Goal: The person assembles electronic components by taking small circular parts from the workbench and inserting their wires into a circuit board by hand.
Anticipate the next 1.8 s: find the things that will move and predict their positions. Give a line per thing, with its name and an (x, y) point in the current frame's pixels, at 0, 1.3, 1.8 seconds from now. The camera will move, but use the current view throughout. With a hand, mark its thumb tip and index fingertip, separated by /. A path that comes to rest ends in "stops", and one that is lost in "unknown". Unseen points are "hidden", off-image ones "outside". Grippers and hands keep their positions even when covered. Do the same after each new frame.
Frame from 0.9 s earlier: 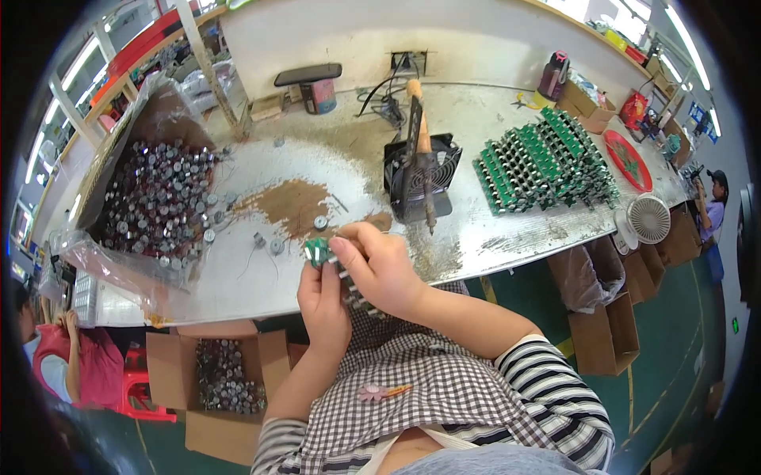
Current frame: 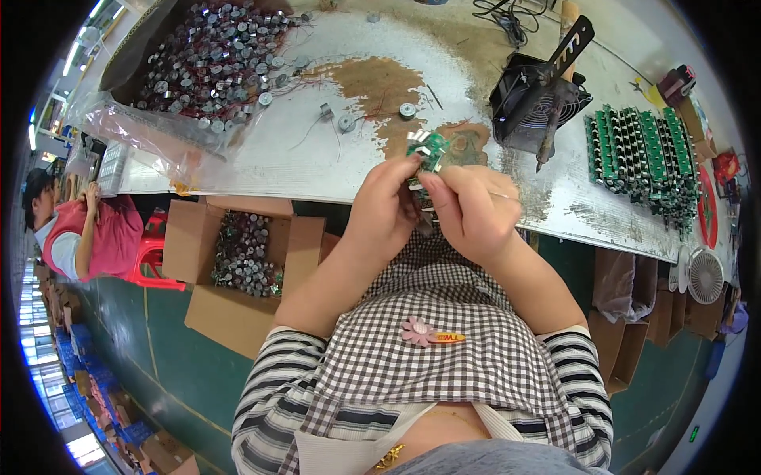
green circuit board strip with components: (424, 176) (304, 225) hidden
left hand: (398, 155)/(419, 157) (298, 240)/(302, 233) (320, 238)/(319, 222)
right hand: (428, 173)/(440, 174) (436, 221)/(445, 211) (637, 171)/(645, 166)

